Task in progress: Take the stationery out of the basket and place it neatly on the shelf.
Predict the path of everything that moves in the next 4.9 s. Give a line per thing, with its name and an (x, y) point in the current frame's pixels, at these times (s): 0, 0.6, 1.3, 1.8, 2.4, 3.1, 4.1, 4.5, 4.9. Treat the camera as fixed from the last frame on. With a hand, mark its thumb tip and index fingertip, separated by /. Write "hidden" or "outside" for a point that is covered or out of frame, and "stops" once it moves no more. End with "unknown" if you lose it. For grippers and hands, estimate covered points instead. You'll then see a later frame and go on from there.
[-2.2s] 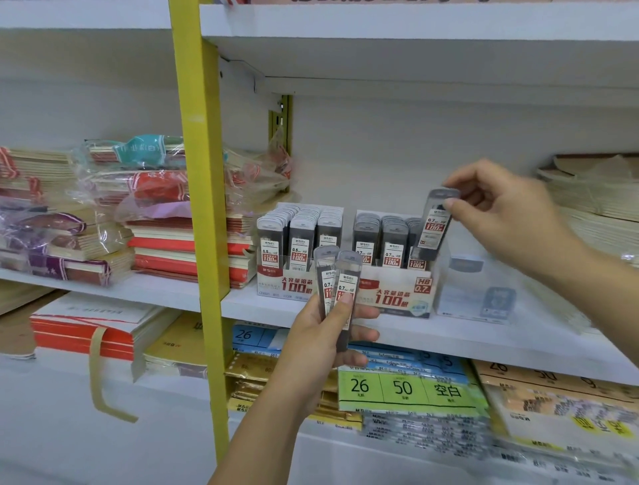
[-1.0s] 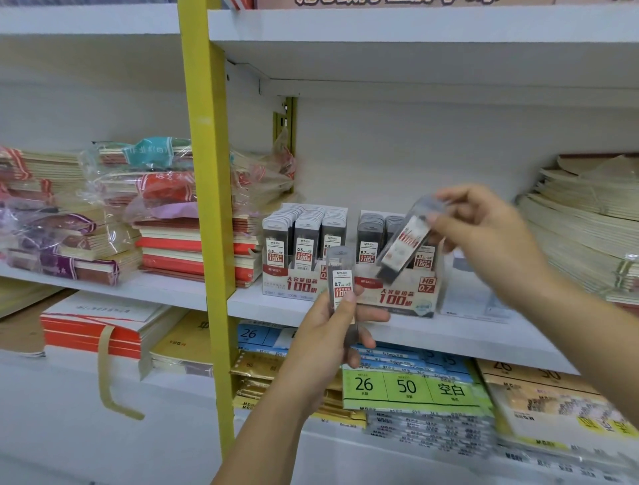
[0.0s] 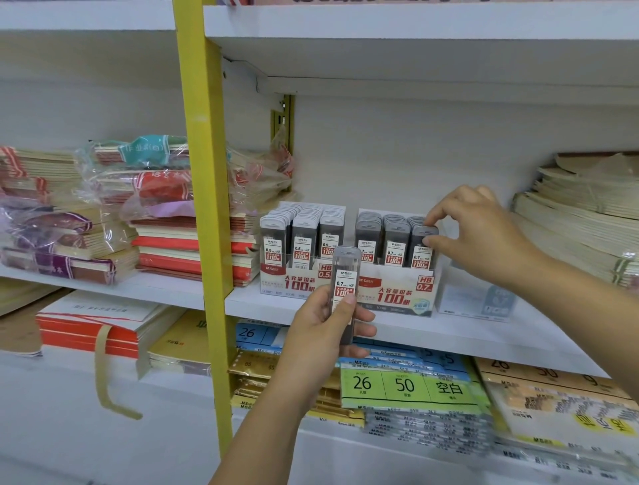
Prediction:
grey pencil lead case: (344, 290) (383, 231) (390, 243) (395, 251) stops
grey pencil lead case: hidden (325, 287) (345, 287) (370, 251) stops
grey pencil lead case: hidden hidden hidden hidden hidden outside outside outside (422, 469)
grey pencil lead case: hidden hidden hidden hidden hidden hidden outside outside (386, 471)
left hand: (349, 293)/(358, 286) (330, 288)/(337, 278) (349, 289)/(357, 284) (365, 310)/(352, 261) (353, 357)/(358, 329) outside outside outside outside/(414, 480)
right hand: (423, 235)/(423, 223) (393, 206)/(400, 196) (347, 260)/(338, 240) (377, 225)/(371, 210) (432, 291)/(421, 272) outside outside outside (430, 454)/(434, 439)

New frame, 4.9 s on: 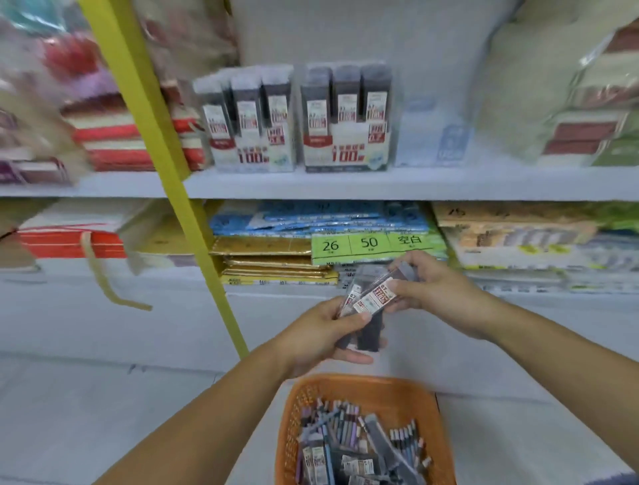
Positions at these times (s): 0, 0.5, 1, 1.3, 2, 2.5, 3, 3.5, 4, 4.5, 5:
grey pencil lead case: (379, 295) (363, 201) (313, 82) (315, 114) (310, 109) (310, 109) hidden hidden hidden hidden hidden
grey pencil lead case: (369, 325) (338, 200) (277, 161) (279, 159) (324, 160) (334, 45) (316, 112) stops
grey pencil lead case: (351, 303) (314, 206) (253, 163) (253, 158) (274, 168) (271, 173) (276, 165) (312, 125) (345, 108) (347, 113) (347, 113)
left hand: (369, 316)/(375, 306) (343, 220)/(341, 208) (270, 165)/(272, 153) (270, 158)/(274, 150) (311, 182)/(303, 165) (278, 167)/(288, 161) (283, 164)/(279, 148) (320, 140)/(316, 124) (320, 157)/(305, 106) (307, 175)/(301, 126) (332, 440)/(333, 412)
right hand: (387, 285)/(391, 274) (383, 178)/(392, 169) (308, 52)/(302, 29) (317, 92)/(309, 59) (334, 134)/(325, 97) (354, 27)/outside (315, 94)/(298, 61) (317, 83)/(308, 57) (345, 88)/(339, 61) (374, 75)/(362, 52) (404, 405)/(398, 389)

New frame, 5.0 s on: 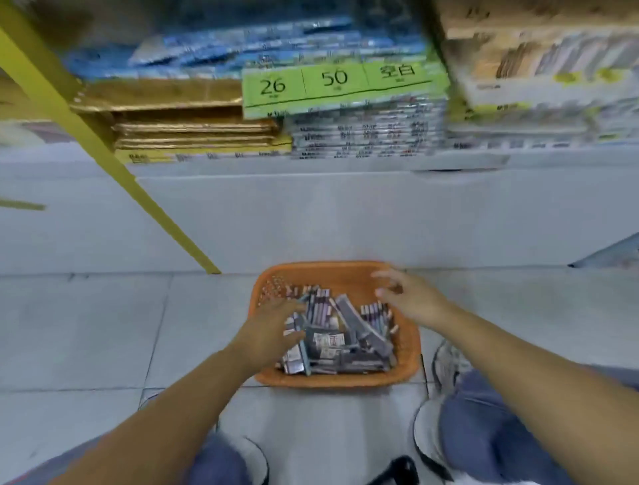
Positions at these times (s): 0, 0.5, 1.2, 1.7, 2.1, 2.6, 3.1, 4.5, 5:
grey pencil lead case: hidden (348, 309) (353, 305) (352, 299) (344, 278) (313, 220) outside hidden outside
left hand: (301, 330)/(301, 304) (307, 346)/(292, 326) (331, 346)/(326, 333) (321, 327)/(316, 319) (324, 308)/(319, 303) (326, 274)/(318, 242) outside outside outside
right hand: (376, 291)/(370, 276) (347, 326)/(359, 314) (362, 320)/(360, 306) (355, 318)/(356, 305) (346, 302)/(345, 287) (322, 254)/(327, 218) (274, 22)/outside unknown

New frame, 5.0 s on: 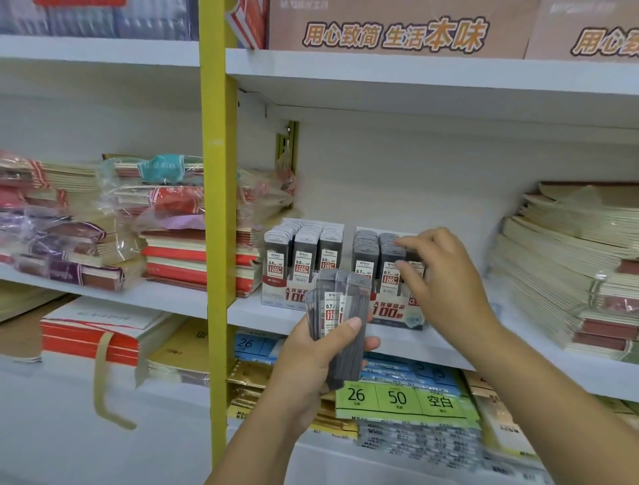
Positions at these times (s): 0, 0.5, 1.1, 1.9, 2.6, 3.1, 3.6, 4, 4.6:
grey pencil lead case: (352, 322) (389, 320) (405, 300) (391, 277) (392, 266) hidden hidden hidden hidden
grey pencil lead case: hidden (366, 332) (353, 334) (348, 327) (408, 275) (397, 262) (391, 276) stops
grey pencil lead case: hidden hidden (336, 326) (333, 318) (350, 331) (339, 324) (352, 317) (400, 289) (424, 256)
grey pencil lead case: hidden hidden hidden hidden (334, 323) (322, 317) (333, 314) (355, 339) (352, 328)
grey pencil lead case: hidden hidden hidden (314, 319) (322, 320) (310, 316) (320, 313) (339, 320) (332, 313)
left hand: (362, 322)/(358, 308) (380, 330)/(375, 325) (368, 330)/(360, 319) (361, 323)/(353, 317) (354, 311)/(363, 315) (342, 305)/(355, 310) (359, 306)/(372, 308) (366, 308)/(384, 321) (354, 308)/(372, 312)
right hand: (396, 261)/(392, 238) (398, 284)/(395, 269) (419, 277)/(422, 251) (400, 268)/(391, 239) (427, 255)/(432, 243) (399, 244)/(404, 222) (401, 259)/(395, 244) (417, 269)/(422, 257) (429, 241)/(429, 224)

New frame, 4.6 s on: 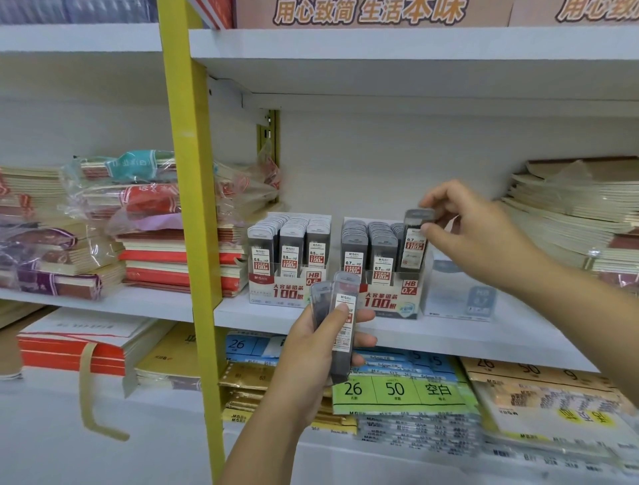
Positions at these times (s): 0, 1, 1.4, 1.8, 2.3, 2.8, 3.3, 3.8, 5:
grey pencil lead case: (342, 322) (394, 261) (417, 250) (410, 267) (411, 260) (411, 260) hidden hidden hidden
grey pencil lead case: (321, 308) (352, 318) (350, 312) (362, 314) (400, 303) (432, 233) (410, 264) hidden hidden
left hand: (344, 301)/(364, 304) (366, 278)/(381, 280) (355, 292)/(365, 288) (368, 297)/(385, 300) (391, 319)/(401, 308) (371, 309)/(355, 271) (364, 319)/(341, 269) outside outside
right hand: (419, 227)/(418, 209) (401, 219)/(397, 210) (413, 225)/(403, 214) (408, 245)/(400, 232) (420, 269)/(410, 258) (441, 214)/(433, 194) (419, 253)/(412, 230) outside outside

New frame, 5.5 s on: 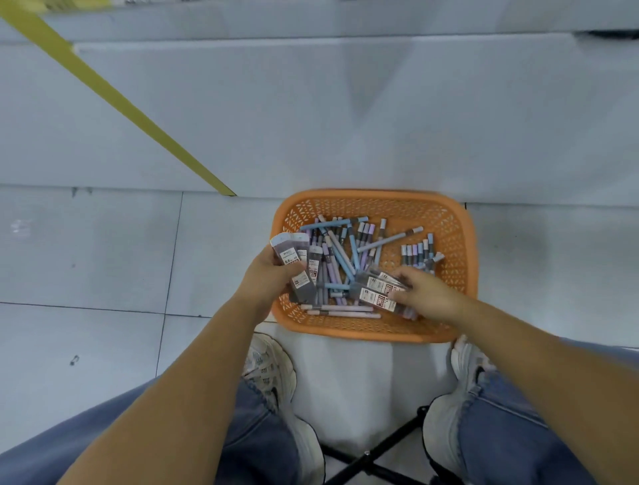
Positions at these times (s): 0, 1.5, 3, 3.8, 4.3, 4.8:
grey pencil lead case: (384, 285) (548, 42) hidden hidden hidden hidden
grey pencil lead case: (377, 299) (415, 47) hidden hidden hidden hidden
bunch of white-capped lead cases: (298, 266) (268, 99) hidden hidden hidden hidden
left hand: (304, 264)/(306, 248) (369, 84)/(329, 25) unknown
right hand: (389, 294)/(388, 285) outside unknown

